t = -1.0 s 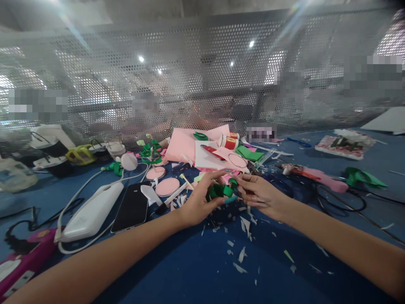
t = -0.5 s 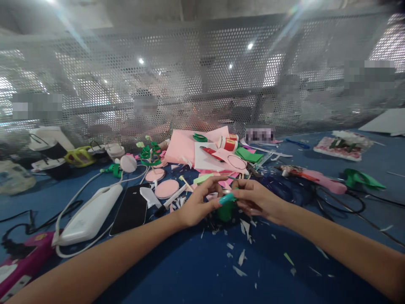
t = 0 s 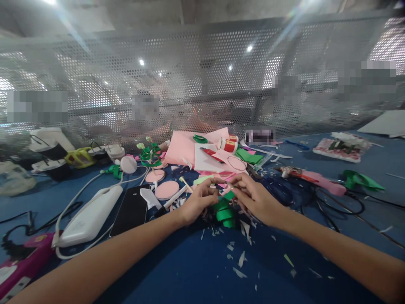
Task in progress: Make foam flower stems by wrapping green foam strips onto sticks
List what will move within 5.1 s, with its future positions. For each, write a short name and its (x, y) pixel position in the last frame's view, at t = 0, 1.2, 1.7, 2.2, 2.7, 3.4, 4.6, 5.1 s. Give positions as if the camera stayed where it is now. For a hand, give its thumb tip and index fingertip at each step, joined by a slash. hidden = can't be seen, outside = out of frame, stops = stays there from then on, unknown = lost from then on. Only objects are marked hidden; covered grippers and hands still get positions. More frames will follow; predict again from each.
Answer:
curled green foam strip: (224, 211) (228, 216) (227, 217) (225, 216) (225, 218) (226, 203) stops
pink hot glue gun: (315, 179) (315, 179) (315, 179) (308, 174) (292, 172) (264, 167) (254, 168) (252, 172)
left hand: (223, 199)/(225, 185) (228, 200)/(218, 185) (229, 201)/(222, 194) (227, 201)/(230, 188) (225, 203)/(229, 181) (223, 194)/(222, 184) (219, 192)/(210, 180) (220, 192)/(209, 179)
right hand: (232, 189)/(230, 188) (233, 184)/(230, 181) (246, 172)/(247, 175) (286, 173)/(328, 171) unknown

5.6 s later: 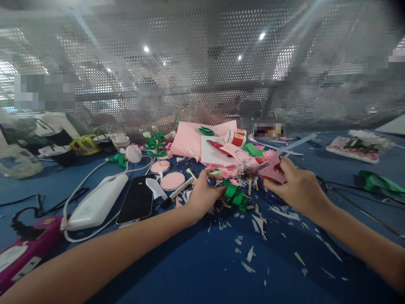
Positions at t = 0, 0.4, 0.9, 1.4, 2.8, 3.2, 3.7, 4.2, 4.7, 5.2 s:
curled green foam strip: (235, 196) (236, 196) (235, 194) (236, 194) (240, 203) (244, 217) (243, 222) (237, 203) (236, 192) (240, 195)
pink hot glue gun: (268, 165) (268, 165) (269, 165) (272, 162) (307, 170) (311, 172) stops
wooden stick with pale green star tip: (192, 176) (192, 176) (192, 176) (192, 176) (192, 176) (192, 176) (192, 176) (223, 173) (262, 168) (249, 172)
left hand: (230, 185)/(217, 171) (231, 186)/(217, 171) (229, 185)/(216, 170) (230, 184)/(217, 170) (234, 192)/(224, 173) (238, 203)/(231, 177) (239, 210)/(230, 180) (231, 194)/(218, 172) (229, 185)/(218, 169) (233, 187)/(221, 170)
right hand: (266, 177)/(272, 172) (267, 176)/(272, 171) (269, 176)/(272, 170) (272, 173)/(279, 166) (287, 165)/(322, 161) (246, 180)/(248, 181) unknown

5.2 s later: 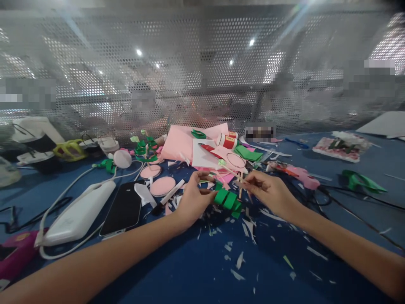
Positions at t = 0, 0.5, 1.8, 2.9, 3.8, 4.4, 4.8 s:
wooden stick with pale green star tip: (238, 177) (227, 183) stops
right hand: (242, 185)/(246, 190) (240, 191)/(236, 195) (241, 191)/(246, 201) stops

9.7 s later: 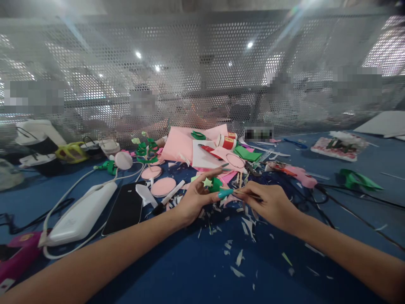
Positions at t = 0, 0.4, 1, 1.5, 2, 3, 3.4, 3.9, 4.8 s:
curled green foam strip: (215, 187) (218, 194) (218, 185) (219, 187) (218, 189) (219, 197) (219, 198) (218, 199) (214, 203)
left hand: (224, 197)/(221, 170) (218, 185)/(223, 174) (213, 186)/(216, 168) (217, 193)/(218, 171) (217, 193)/(221, 172) (218, 186)/(221, 181) (217, 186)/(220, 181) (217, 185)/(220, 180) (221, 186)/(219, 183)

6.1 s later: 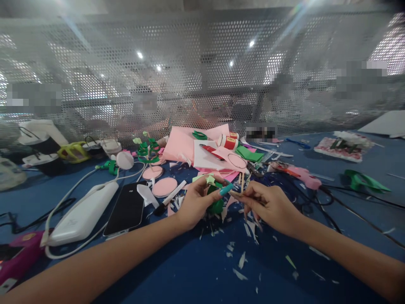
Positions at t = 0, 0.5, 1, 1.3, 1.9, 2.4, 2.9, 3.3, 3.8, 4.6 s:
wooden stick with pale green star tip: (231, 191) (229, 184) (230, 183) (230, 184) (229, 185) (229, 185) (230, 186) (230, 186) (230, 183) (230, 182)
left hand: (227, 192)/(224, 185) (225, 192)/(223, 183) (224, 193)/(224, 179) (224, 191)/(224, 181) (224, 192)/(225, 186) (223, 194)/(225, 186) (224, 194)/(225, 187) (225, 194)/(225, 184) (224, 193)/(225, 180) (217, 185)/(226, 187)
right hand: (239, 199)/(246, 204) (240, 194)/(245, 203) (240, 191)/(243, 203) (240, 193)/(243, 203) (242, 193)/(245, 203) (241, 192)/(245, 203) (241, 193)/(244, 202) (240, 194)/(246, 203) (242, 192)/(245, 200) (246, 191)/(244, 200)

